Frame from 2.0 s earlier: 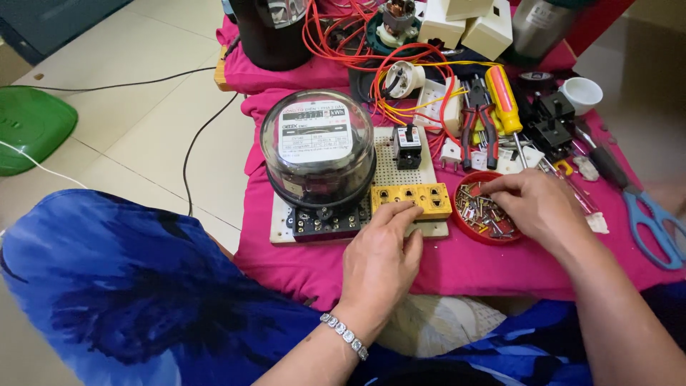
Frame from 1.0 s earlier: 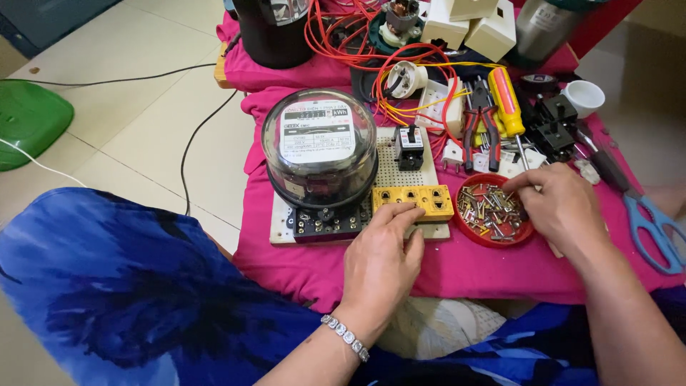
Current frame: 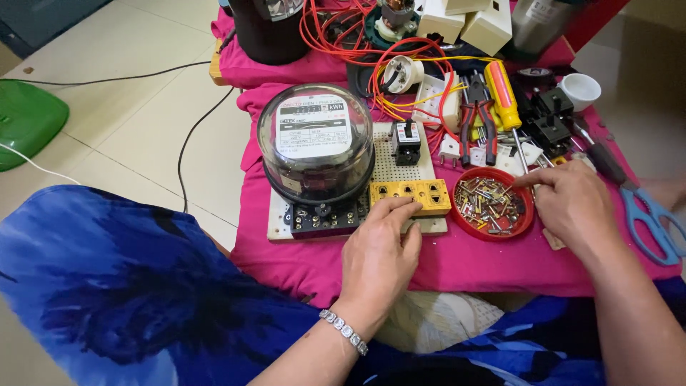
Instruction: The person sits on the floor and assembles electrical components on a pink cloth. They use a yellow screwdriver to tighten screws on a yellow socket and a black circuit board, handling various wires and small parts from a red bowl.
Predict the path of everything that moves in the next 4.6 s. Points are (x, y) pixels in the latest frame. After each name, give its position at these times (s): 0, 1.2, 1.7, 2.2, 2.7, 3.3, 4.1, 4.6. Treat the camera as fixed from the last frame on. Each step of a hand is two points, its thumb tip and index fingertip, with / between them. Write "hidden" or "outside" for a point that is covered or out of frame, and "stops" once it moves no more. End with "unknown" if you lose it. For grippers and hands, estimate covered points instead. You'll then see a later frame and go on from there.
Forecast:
small metal screw: hidden hidden hidden hidden hidden (466, 176) (420, 192) (422, 196)
right hand: (549, 189)/(521, 186) (526, 192)/(500, 188) (505, 185)/(505, 185) (492, 189)/(493, 183) (489, 189)/(495, 187) (474, 185)/(468, 170) (428, 198)/(424, 192) (446, 202)/(428, 197)

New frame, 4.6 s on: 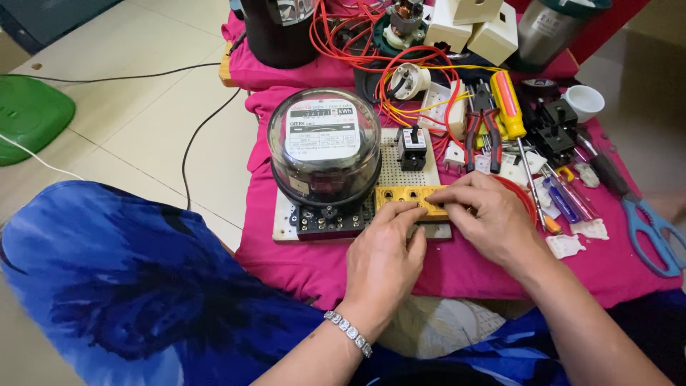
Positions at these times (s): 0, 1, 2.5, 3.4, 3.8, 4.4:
right hand: (450, 207)/(433, 202) (538, 198)/(525, 195) (549, 196)/(523, 197) (547, 204)/(512, 199) (537, 216)/(499, 207) (539, 207)/(504, 207)

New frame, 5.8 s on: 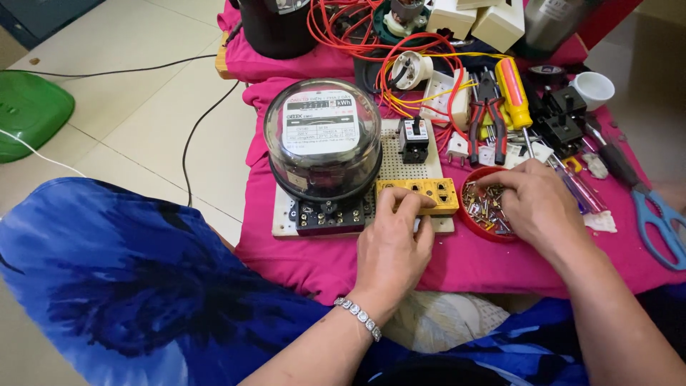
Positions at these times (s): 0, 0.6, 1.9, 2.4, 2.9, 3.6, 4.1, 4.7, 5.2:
right hand: (516, 193)/(481, 188) (508, 191)/(493, 187) (507, 195)/(489, 190) (500, 193)/(490, 194) (507, 203)/(476, 203) (531, 204)/(498, 202) (533, 206)/(502, 198) (506, 198)/(506, 197) (518, 187)/(520, 184)

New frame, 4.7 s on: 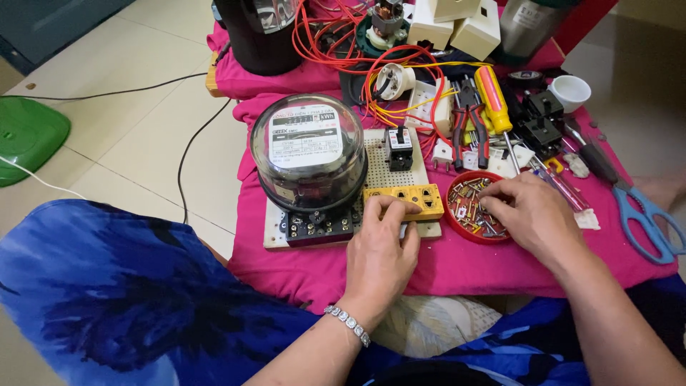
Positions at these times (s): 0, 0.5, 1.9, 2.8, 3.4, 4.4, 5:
yellow and red screwdriver: (496, 110) (496, 110) (496, 110) (496, 110) (496, 110) (560, 81) (529, 78)
small metal screw: hidden (490, 183) (398, 193) (396, 196) hidden hidden hidden
left hand: (410, 232)/(414, 212) (411, 232)/(414, 213) (416, 252)/(408, 208) (417, 256)/(408, 216) (413, 252)/(402, 204) (408, 268)/(383, 202) (407, 252)/(389, 191)
right hand: (487, 202)/(487, 201) (497, 191)/(499, 188) (408, 195)/(406, 187) (409, 199)/(399, 192) (466, 177)/(460, 164) (529, 130)/(519, 119) (462, 149)/(462, 142)

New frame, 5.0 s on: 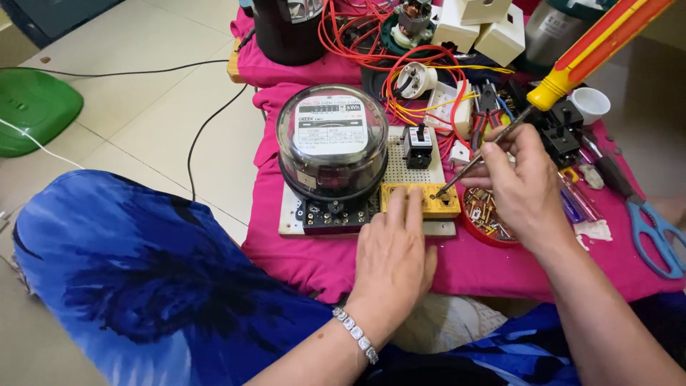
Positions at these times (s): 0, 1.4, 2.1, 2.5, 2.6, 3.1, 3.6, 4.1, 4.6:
yellow and red screwdriver: (563, 80) (515, 77) (499, 77) (508, 79) (504, 76) (504, 76) (495, 75) (494, 78) (501, 78)
left hand: (424, 248)/(411, 185) (425, 254)/(415, 193) (439, 207)/(440, 187) (443, 195)/(441, 189) (440, 196)/(438, 188) stops
right hand: (489, 148)/(488, 141) (450, 170)/(451, 162) (435, 168)/(454, 161) (465, 144)/(464, 108) (473, 141)/(467, 75) (455, 130)/(469, 92) (451, 133)/(458, 89) (455, 134)/(474, 101) (460, 138)/(470, 81)

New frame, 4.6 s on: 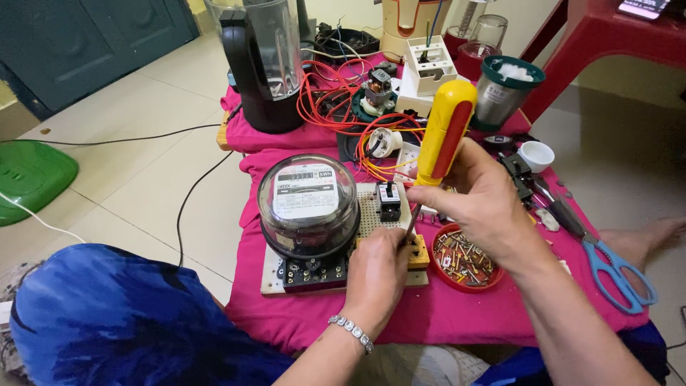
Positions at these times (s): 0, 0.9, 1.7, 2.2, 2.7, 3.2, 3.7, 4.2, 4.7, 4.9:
yellow and red screwdriver: (437, 155) (434, 164) (434, 155) (511, 135) (487, 147) (451, 151) (415, 161) (427, 156) (421, 164) (419, 166)
left hand: (407, 251)/(406, 242) (411, 250)/(405, 248) (408, 253)/(405, 244) (394, 272)/(383, 236) (382, 273)/(373, 242) (364, 275)/(369, 258) (365, 270)/(369, 258) (387, 249)/(384, 240) (383, 254)/(382, 248) (383, 255)/(381, 248)
right hand: (415, 201)/(418, 154) (418, 213)/(407, 177) (413, 197)/(408, 165) (479, 163)/(481, 138) (456, 172)/(459, 149) (423, 180)/(424, 155) (399, 200)/(389, 164) (391, 192)/(406, 158) (395, 208)/(391, 160) (396, 207)/(389, 173)

